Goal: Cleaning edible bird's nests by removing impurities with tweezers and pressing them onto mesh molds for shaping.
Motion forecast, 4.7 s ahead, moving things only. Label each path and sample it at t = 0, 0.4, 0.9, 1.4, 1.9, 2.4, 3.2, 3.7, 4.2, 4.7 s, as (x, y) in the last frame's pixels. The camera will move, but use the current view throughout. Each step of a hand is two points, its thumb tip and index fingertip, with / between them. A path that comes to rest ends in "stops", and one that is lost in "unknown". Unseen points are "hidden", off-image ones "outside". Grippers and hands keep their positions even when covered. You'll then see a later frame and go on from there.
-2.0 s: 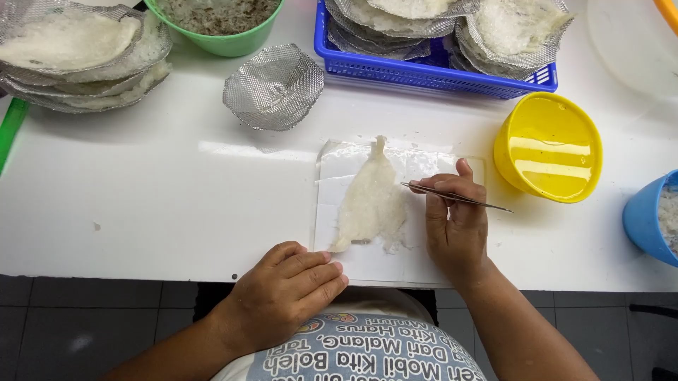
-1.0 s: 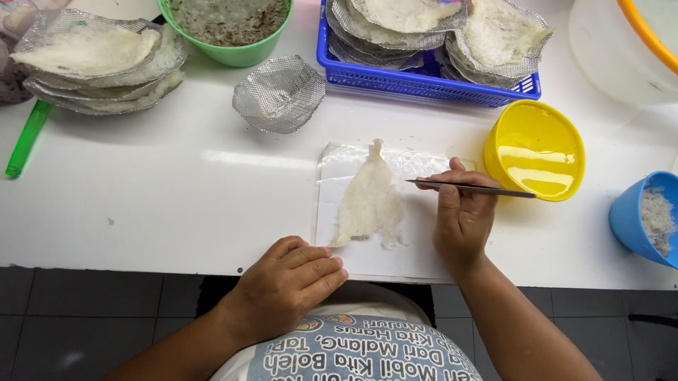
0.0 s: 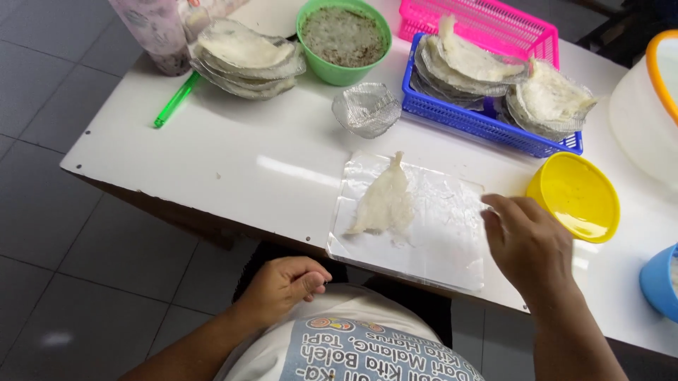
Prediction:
metal tweezers: (558, 237) (521, 237) stops
wire mesh mold: (367, 109) (363, 96) (471, 148) (451, 256) (397, 196) (454, 239) (473, 226) (418, 265) (421, 284) (419, 295)
white bird's nest piece: (385, 201) (385, 201) (376, 223) (378, 228) (370, 208) (448, 246) (468, 232) (418, 262) (426, 281) (424, 297)
white plastic-covered sheet: (409, 220) (409, 220) (398, 242) (403, 240) (395, 240) (435, 226) (409, 210) stops
left hand: (322, 275)/(329, 279) (343, 242)/(365, 267) (304, 241)/(343, 258) (338, 263)/(334, 279) (333, 247)/(350, 246) (419, 269)/(411, 279) (349, 224)/(369, 198) (404, 248)/(422, 223) (415, 263)/(431, 239) (412, 283)/(434, 242)
right hand: (487, 212)/(487, 201) (342, 146)/(351, 111) (500, 181)/(504, 167) (445, 315)/(449, 313) (386, 248)/(383, 251) (440, 273)/(436, 272) (480, 289)/(491, 289) (492, 262)/(505, 225) (454, 247)/(454, 248) (424, 274)/(414, 253)

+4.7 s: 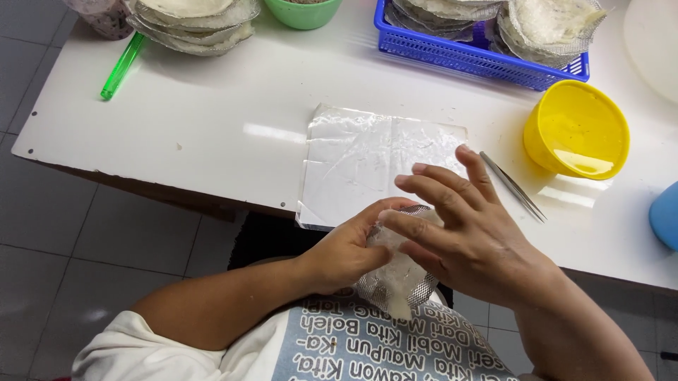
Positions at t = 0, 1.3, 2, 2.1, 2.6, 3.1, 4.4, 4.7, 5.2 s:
metal tweezers: (513, 186) (513, 186) (507, 189) (511, 188) (489, 251) (475, 253) (464, 262) (472, 263) (474, 265)
wire mesh mold: (397, 262) (400, 241) (398, 227) (395, 226) (404, 248) (406, 249) (406, 255) stops
white bird's nest piece: (398, 265) (402, 239) (398, 223) (396, 221) (407, 245) (409, 246) (407, 254) stops
left hand: (390, 250)/(413, 205) (377, 242)/(402, 195) (385, 210)/(394, 178) (382, 206)/(391, 173) (402, 227)/(406, 189) (406, 227)/(416, 192) (404, 232)/(418, 201) stops
right hand: (400, 240)/(385, 219) (456, 216)/(453, 215) (519, 206)/(516, 187) (527, 207)/(522, 185) (450, 246)/(470, 237) (439, 245)/(451, 237) (436, 253)/(444, 250) (444, 258)/(451, 251) (444, 262)/(453, 252)

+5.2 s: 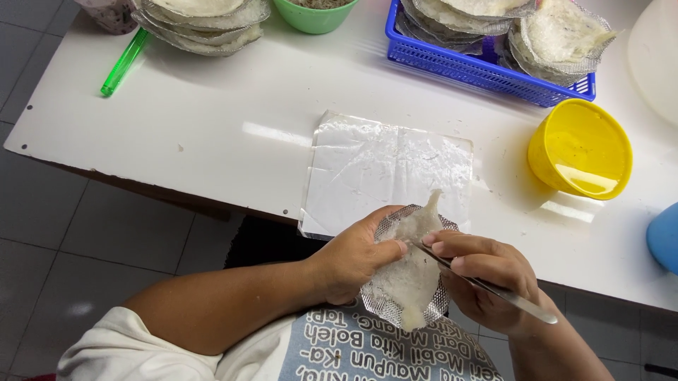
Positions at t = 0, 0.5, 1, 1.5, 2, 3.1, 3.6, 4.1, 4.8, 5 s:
metal tweezers: (483, 282) (480, 274) (611, 215) (490, 282) (461, 275) (625, 168) (480, 260) (478, 263) (473, 266) (473, 267)
left hand: (407, 244)/(419, 210) (405, 248)/(417, 213) (402, 256)/(410, 208) (405, 251)/(417, 212) (406, 248)/(419, 214) (404, 233)/(408, 206) stops
right hand: (451, 277)/(461, 267) (447, 271)/(458, 265) (604, 206)/(637, 234) (460, 278)/(461, 270) (441, 276)/(439, 261) (609, 169)/(618, 159) (449, 252)/(459, 244) (449, 252)/(458, 247) (446, 256)/(453, 251) (446, 260)/(455, 251)

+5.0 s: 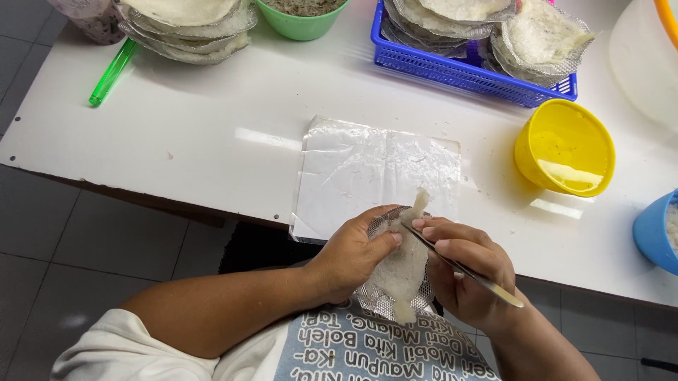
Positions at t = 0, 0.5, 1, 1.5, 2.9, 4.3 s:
metal tweezers: (462, 265) (459, 266) (459, 273) (467, 277) (644, 202) (487, 256)
wire mesh mold: (396, 262) (396, 262) (397, 264) (398, 265) (403, 229) (407, 236)
white bird's nest piece: (399, 260) (399, 261) (400, 263) (400, 264) (401, 225) (410, 233)
left hand: (401, 234)/(417, 214) (400, 232)/(414, 213) (401, 234)/(413, 213) (402, 236)/(416, 214) (392, 197)/(402, 177) (400, 199)/(414, 180)
right hand: (436, 258)/(445, 249) (435, 257)/(443, 250) (433, 270)/(440, 258) (443, 271)/(448, 261) (657, 215)/(670, 202) (455, 245)/(473, 235)

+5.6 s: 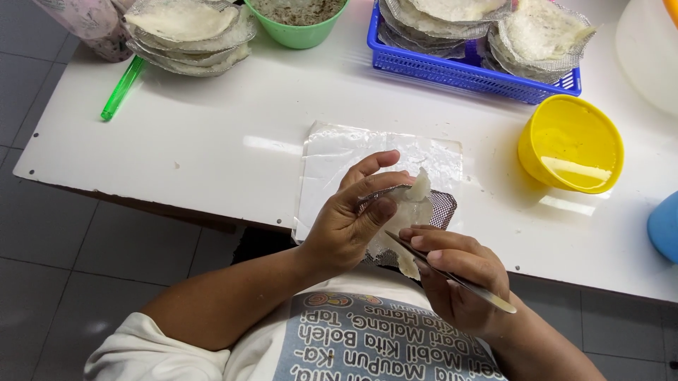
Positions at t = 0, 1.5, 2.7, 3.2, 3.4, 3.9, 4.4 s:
metal tweezers: (450, 272) (467, 282) (463, 267) (467, 269) (488, 277) (633, 169) (449, 267)
wire mesh mold: (407, 224) (408, 224) (404, 219) (403, 218) (402, 218) (399, 213) (405, 217)
white bird's nest piece: (406, 220) (406, 220) (402, 215) (401, 214) (401, 213) (396, 211) (406, 216)
right hand: (427, 269)/(436, 260) (439, 272)/(451, 272) (435, 261)/(449, 254) (439, 262)/(455, 259) (462, 270)/(483, 268) (621, 174)/(629, 171) (427, 259)/(433, 255)

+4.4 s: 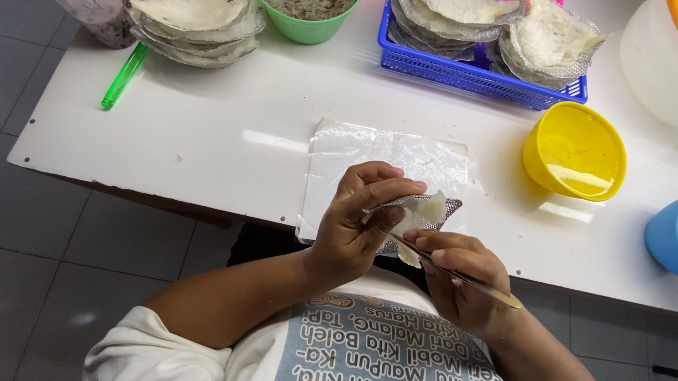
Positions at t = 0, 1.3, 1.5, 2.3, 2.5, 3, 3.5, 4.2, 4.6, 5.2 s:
metal tweezers: (456, 271) (453, 275) (450, 274) (446, 275) (449, 275) (460, 275) (626, 175) (456, 272) stops
left hand: (399, 211)/(417, 191) (397, 211)/(415, 192) (398, 212)/(415, 193) (397, 210)/(414, 192) (397, 209)/(415, 190) (392, 198)/(408, 179) (385, 204)/(400, 185) (396, 210)/(413, 191) (399, 211)/(415, 192) (401, 211)/(418, 192)
right hand: (432, 263)/(440, 259) (430, 267)/(435, 263) (427, 265)/(434, 263) (428, 268)/(434, 264) (429, 268)/(434, 263) (437, 271)/(445, 267) (609, 181)/(611, 178) (432, 268)/(439, 259) stops

